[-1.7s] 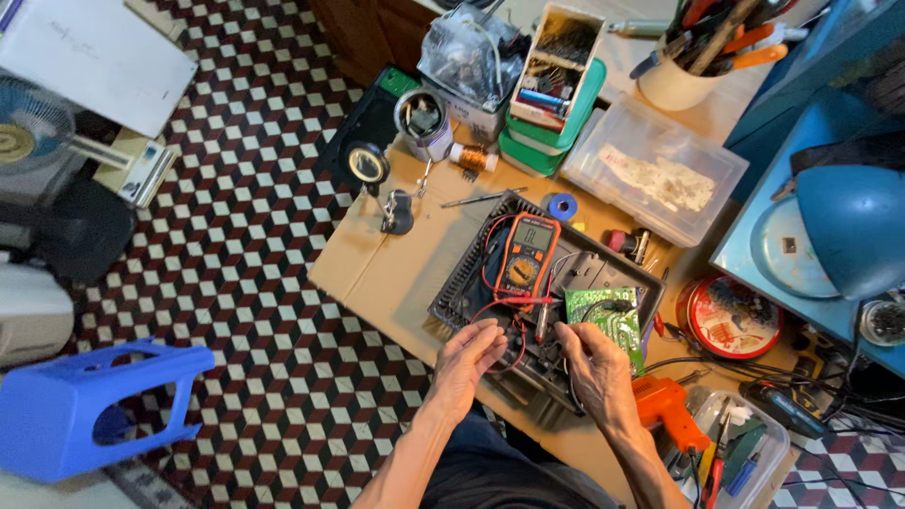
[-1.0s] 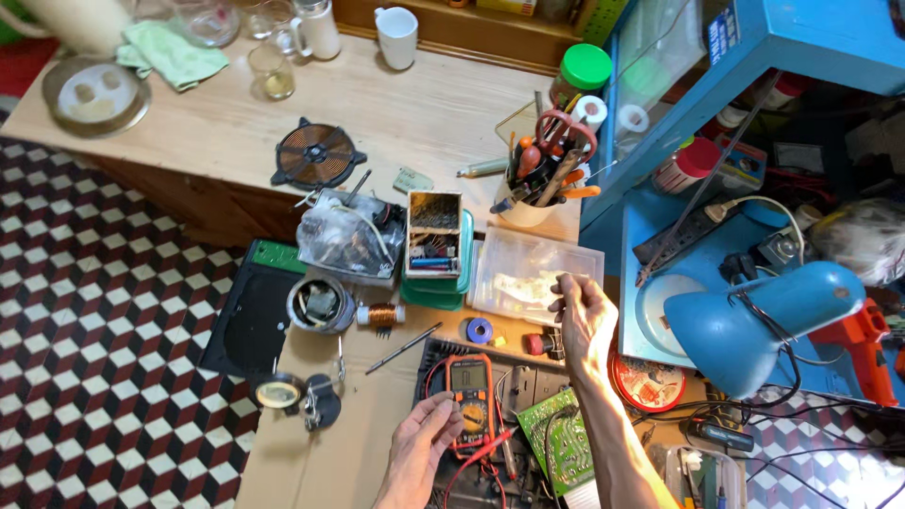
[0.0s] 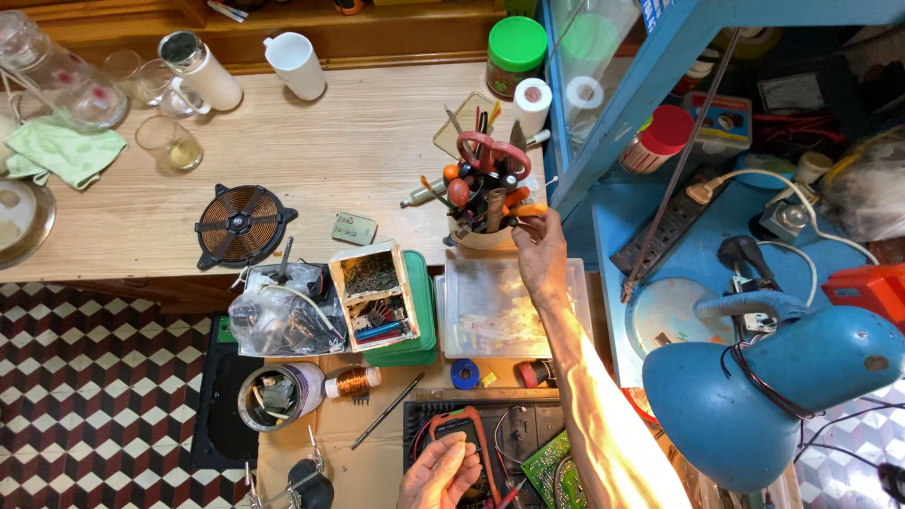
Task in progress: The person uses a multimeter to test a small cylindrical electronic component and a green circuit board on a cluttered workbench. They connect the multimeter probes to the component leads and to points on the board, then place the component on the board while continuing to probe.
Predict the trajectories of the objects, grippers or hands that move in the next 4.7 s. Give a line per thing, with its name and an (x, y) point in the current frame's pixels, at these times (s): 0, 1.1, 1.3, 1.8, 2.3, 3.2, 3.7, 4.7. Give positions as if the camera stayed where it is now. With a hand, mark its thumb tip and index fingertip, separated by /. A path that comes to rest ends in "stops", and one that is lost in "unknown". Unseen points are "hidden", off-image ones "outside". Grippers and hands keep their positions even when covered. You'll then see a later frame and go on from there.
small cylindrical electronic component: hidden hidden hidden (446, 482) (431, 497) (569, 454) (623, 422) (612, 437)
screwdriver with red shaft and clear handle: (517, 505) (517, 505) (517, 505) (517, 505) (517, 505) outside (710, 502) (682, 498)
left hand: (455, 451)/(459, 440) (450, 464)/(457, 452) (453, 485)/(460, 472) (435, 498)/(440, 484) outside/(426, 493) (555, 467)/(565, 450) (610, 434)/(619, 418) (603, 443)/(608, 423)
right hand: (516, 230)/(526, 210) (509, 283)/(525, 259) (506, 405)/(510, 382) outside outside outside outside outside/(695, 505)

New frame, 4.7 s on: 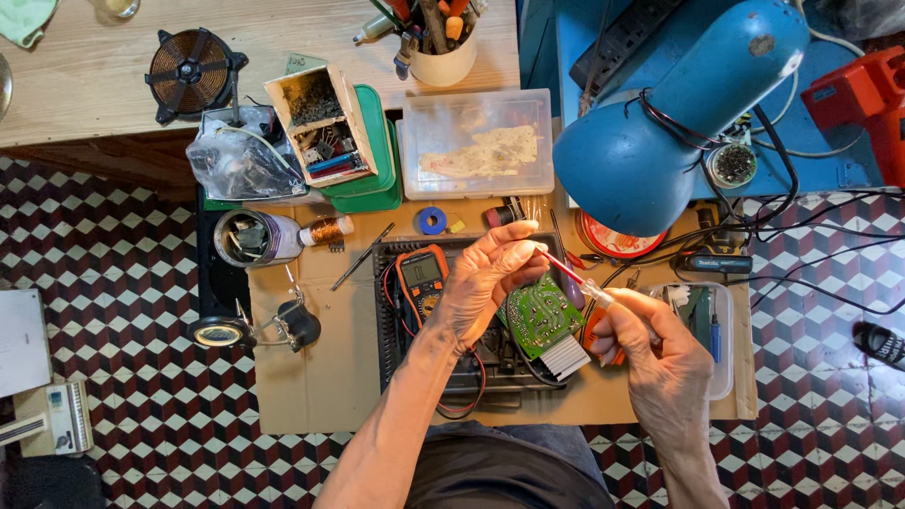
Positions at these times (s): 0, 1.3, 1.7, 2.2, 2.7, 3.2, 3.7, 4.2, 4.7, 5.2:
small cylindrical electronic component: (534, 245) (544, 253) (541, 257) (542, 260) (540, 261) (541, 265) (540, 269) (557, 260) (579, 243) (575, 222)
screwdriver with red shaft and clear handle: (594, 291) (603, 300) (602, 303) (598, 307) (594, 307) (596, 311) (591, 320) (612, 310) (643, 289) (672, 280)
left hand: (523, 250)/(533, 233) (526, 256)/(540, 254) (526, 262)/(539, 257) (529, 264)/(540, 259) (526, 266)/(538, 261) (526, 267)/(536, 266) (525, 273)/(539, 268) (543, 263)/(556, 259) (561, 246)/(578, 243) (565, 227)/(573, 220)
right hand: (618, 317)/(608, 297) (612, 327)/(625, 309) (614, 328)/(627, 307) (622, 327)/(613, 321) (613, 329)/(613, 319) (607, 334)/(619, 322) (617, 327)/(597, 344) (617, 330)/(636, 320) (649, 314)/(668, 299) (675, 304)/(694, 289)

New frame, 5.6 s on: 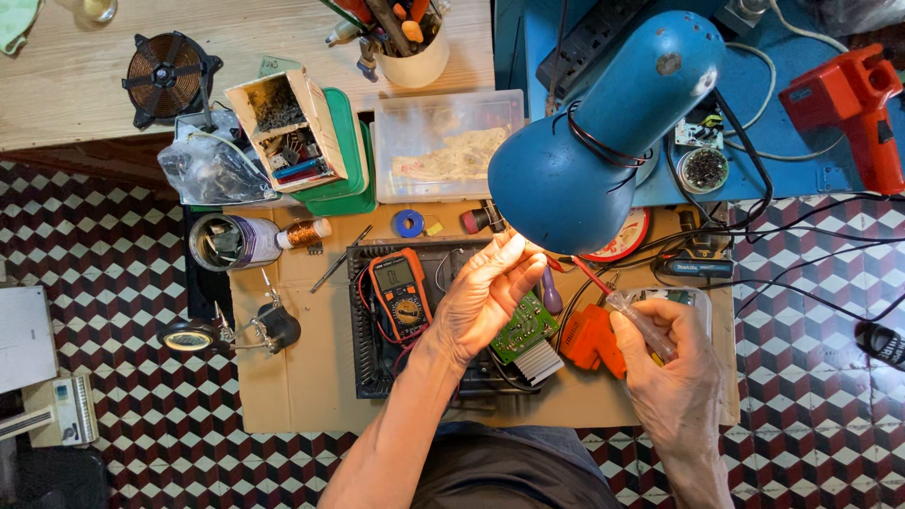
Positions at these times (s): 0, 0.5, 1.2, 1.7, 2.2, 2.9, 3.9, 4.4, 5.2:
small cylindrical electronic component: hidden hidden (523, 242) (306, 310) (292, 364) (272, 384) (326, 357) (423, 315) (449, 311)
screwdriver with red shaft and clear handle: (617, 300) (615, 298) (603, 304) (478, 358) (441, 354) hidden hidden hidden hidden
red multimeter probe: hidden hidden hidden (441, 329) (441, 329) (437, 330) (442, 405) (496, 428) (508, 400)
black multimeter probe: hidden hidden hidden hidden hidden hidden (415, 373) (448, 373) (465, 359)
left hand: (513, 241)/(528, 238) (517, 240)/(533, 237) (507, 245)/(523, 238) (296, 325)/(304, 312) (286, 378)/(296, 368) (261, 400)/(274, 386) (313, 370)/(329, 355) (408, 328)/(419, 308) (432, 321)/(442, 303)
right hand: (622, 322)/(637, 311) (619, 320)/(634, 309) (610, 321)/(623, 310) (488, 371)/(490, 369) (447, 363)/(464, 351) (449, 316)/(451, 324) (406, 407)/(412, 397) (450, 426)/(453, 393) (468, 406)/(472, 375)

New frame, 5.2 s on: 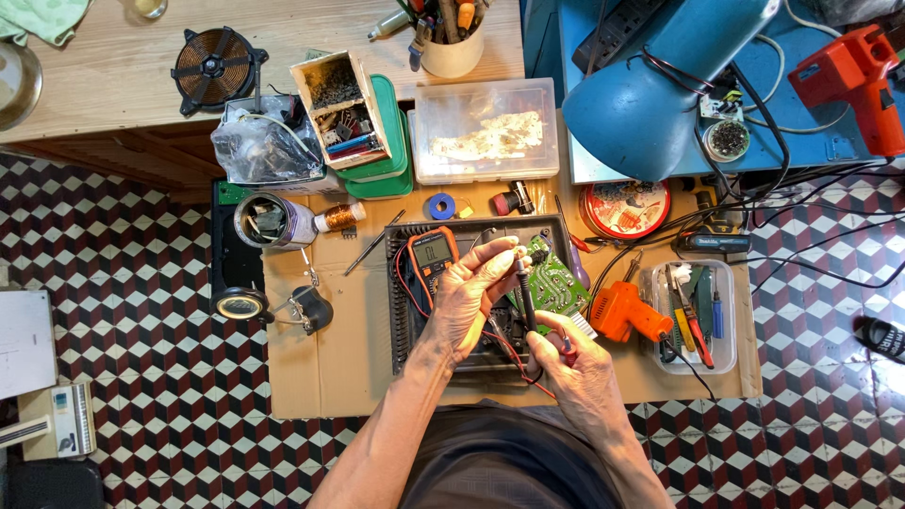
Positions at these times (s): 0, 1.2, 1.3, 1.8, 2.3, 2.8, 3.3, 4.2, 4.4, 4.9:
small cylindrical electronic component: (518, 250) (519, 298) (523, 295) (538, 284) (553, 281) (556, 283) (553, 286) (544, 294) stops
red multimeter probe: (566, 344) (556, 304) (561, 304) (594, 279) (588, 285) (590, 289) (587, 292) (581, 297) (579, 300) (576, 313)
black multimeter probe: (527, 301) (498, 343) (498, 345) (507, 323) (517, 316) (518, 316) (516, 319) (505, 330) stops
left hand: (503, 259)/(510, 244) (516, 306)/(526, 279) (519, 305)/(528, 280) (524, 289)/(532, 288) (543, 286)/(553, 282) (545, 284)/(551, 289) (543, 288)/(548, 294) (537, 293)/(537, 309) stops
right hand: (534, 342)/(533, 318) (521, 309)/(518, 293) (527, 303)/(524, 293) (574, 275)/(567, 275) (570, 273)/(564, 278) (566, 280)/(567, 280) (564, 282)/(563, 284) (551, 287)/(553, 295) (559, 283)/(549, 288) (575, 272)/(546, 280)

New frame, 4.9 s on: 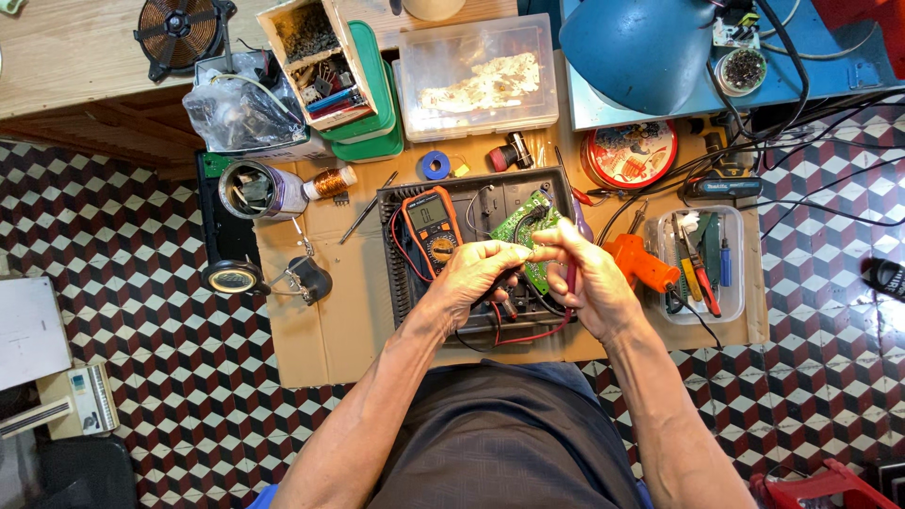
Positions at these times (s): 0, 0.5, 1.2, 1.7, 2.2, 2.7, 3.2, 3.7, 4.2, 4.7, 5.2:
small cylindrical electronic component: (532, 253) (519, 248) (517, 247) (514, 247) (515, 248) (514, 248) (502, 267) (477, 289) (468, 306) (473, 315) (510, 296)
red multimeter probe: (571, 271) (549, 292) (542, 289) (540, 290) (543, 292) (543, 291) (533, 306) (506, 326) (500, 341) (513, 335) (547, 319)
black multimeter probe: (495, 288) (491, 284) (489, 283) (488, 287) (489, 289) (490, 290) (491, 303) (466, 321) (457, 337) (466, 350) (502, 330)
left hand: (524, 251)/(526, 264) (507, 247)/(515, 255) (507, 249)/(512, 253) (504, 250)/(509, 250) (506, 252)/(509, 252) (506, 253)/(509, 254) (492, 272)/(498, 274) (467, 295)/(473, 295) (458, 313)/(465, 311) (465, 322)/(471, 318) (503, 304)/(506, 300)
right hand: (568, 229)/(539, 238) (544, 263)/(527, 250) (537, 263)/(522, 248) (534, 267)/(518, 248) (536, 264)/(521, 249) (534, 265)/(520, 251) (522, 283)/(510, 270) (496, 306)/(484, 293) (490, 320)/(478, 308) (499, 319)/(483, 307) (539, 300)/(519, 288)

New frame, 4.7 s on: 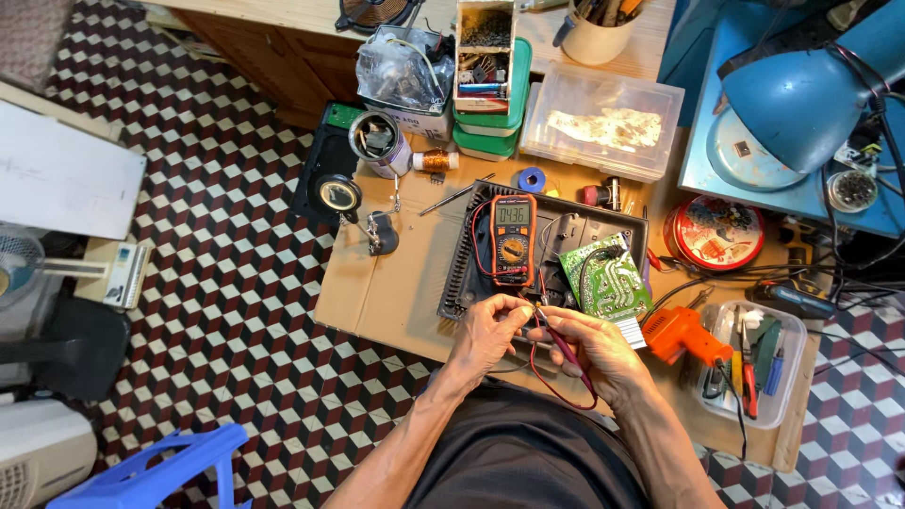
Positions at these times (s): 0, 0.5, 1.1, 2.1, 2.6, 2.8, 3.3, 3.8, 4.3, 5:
small cylindrical electronic component: (534, 307) (576, 302) (629, 277) (628, 273) (630, 269) (631, 271) hidden hidden hidden hidden
red multimeter probe: (560, 342) (598, 340) (680, 312) (662, 308) (663, 308) (660, 311) (572, 310) (512, 324) (501, 331) (553, 317)
black multimeter probe: (515, 335) (557, 330) (592, 306) (589, 302) (587, 305) (589, 305) (530, 311) (495, 311) (494, 313) (557, 330)
left hand: (527, 308)/(529, 310) (568, 305)/(569, 306) (621, 276)/(619, 286) (621, 271)/(621, 276) (621, 271)/(622, 275) (621, 273)/(619, 275) (523, 268)/(523, 273) (428, 260)/(422, 259) (402, 223)/(410, 237) (590, 126)/(588, 119)
right hand: (555, 320)/(540, 309) (600, 317)/(580, 305) (672, 281)/(643, 273) (644, 273)/(635, 279) (645, 272)/(636, 276) (645, 272)/(637, 276) (553, 276)/(545, 286) (505, 328)/(505, 343) (498, 336)/(495, 341) (553, 334)/(544, 336)

